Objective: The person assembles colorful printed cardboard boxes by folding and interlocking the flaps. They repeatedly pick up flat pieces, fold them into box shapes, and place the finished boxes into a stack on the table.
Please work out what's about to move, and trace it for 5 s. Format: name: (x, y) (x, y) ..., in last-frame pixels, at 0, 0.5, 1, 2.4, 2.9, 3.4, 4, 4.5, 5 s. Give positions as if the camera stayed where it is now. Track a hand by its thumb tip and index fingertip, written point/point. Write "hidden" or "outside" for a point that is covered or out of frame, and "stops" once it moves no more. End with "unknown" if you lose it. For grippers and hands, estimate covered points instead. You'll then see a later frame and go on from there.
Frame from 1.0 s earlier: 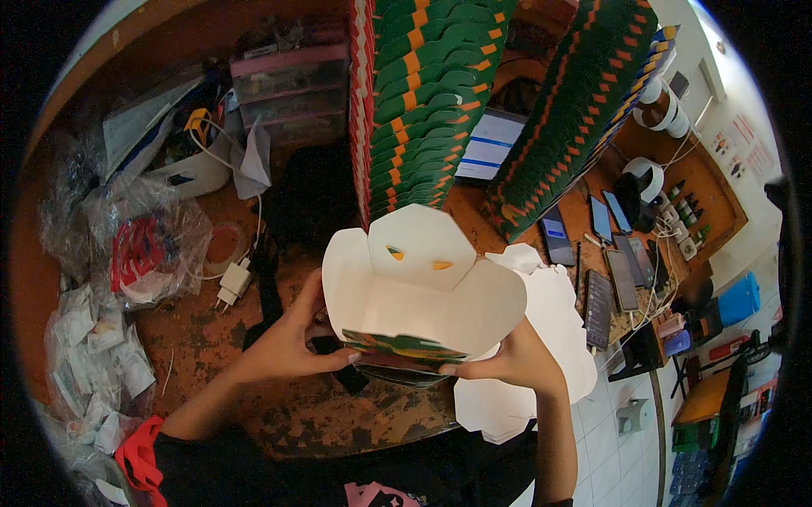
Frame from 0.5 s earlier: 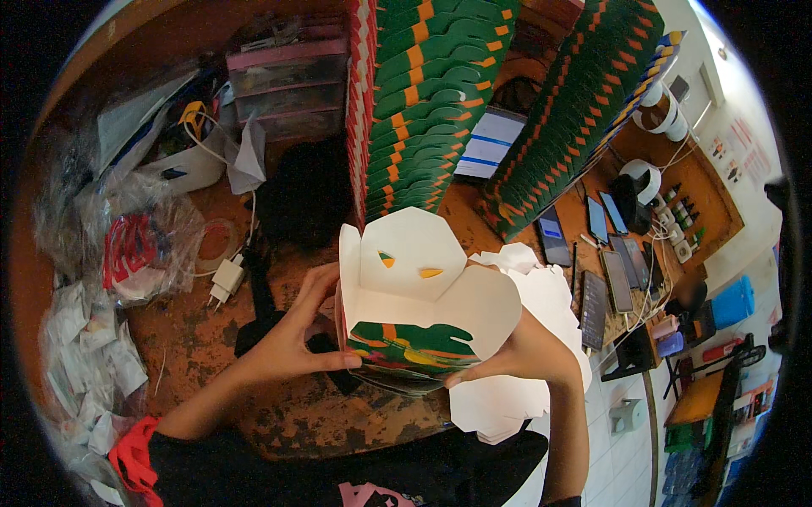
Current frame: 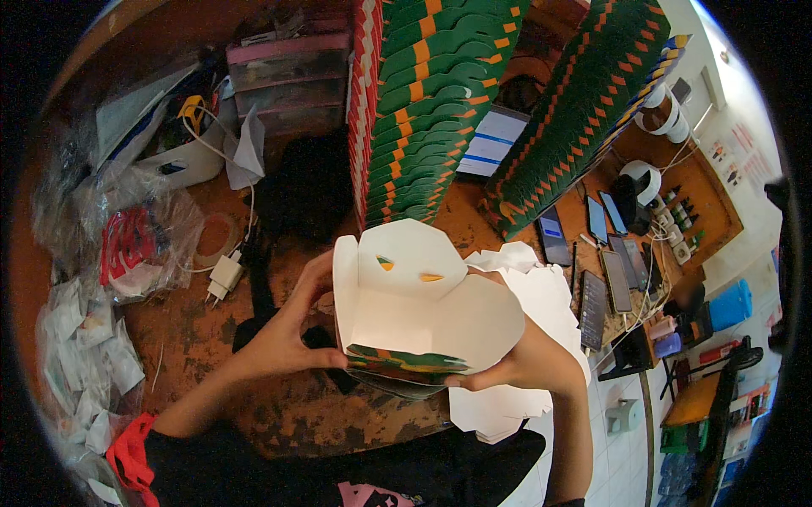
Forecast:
folded printed cardboard box with white interior: (416, 308) (405, 316) (405, 318) (344, 273) (344, 260) (402, 280) stops
short stack of nested green boxes: (401, 384) (397, 387) (387, 387) (359, 320) (360, 305) (410, 328) stops
orange printed box blank with white back: (543, 323) (543, 323) (543, 323) (543, 323) (534, 358) (572, 374) (640, 505) (573, 491) (574, 481)
left hand: (351, 374)/(339, 253) (345, 378)/(331, 268) (368, 393)/(378, 309) (356, 354)/(334, 297) (334, 321)/(323, 274) (388, 353)/(400, 328) (541, 477)/(599, 437) (535, 492)/(538, 475) (563, 437)/(550, 461)
right hand: (451, 391)/(456, 278) (452, 397)/(459, 274) (409, 363)/(372, 357) (507, 339)/(514, 296) (468, 427)/(481, 383) (502, 419)/(501, 406) outside/(670, 501) (538, 492)/(581, 466) outside/(553, 502)

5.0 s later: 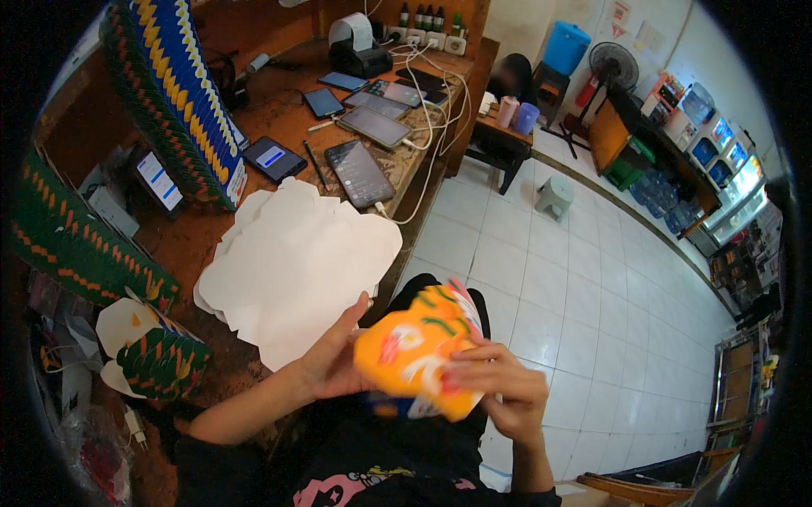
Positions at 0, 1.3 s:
left hand: (383, 314)/(421, 337) (435, 402)/(441, 394)
right hand: (460, 394)/(448, 381) (451, 429)/(483, 402)

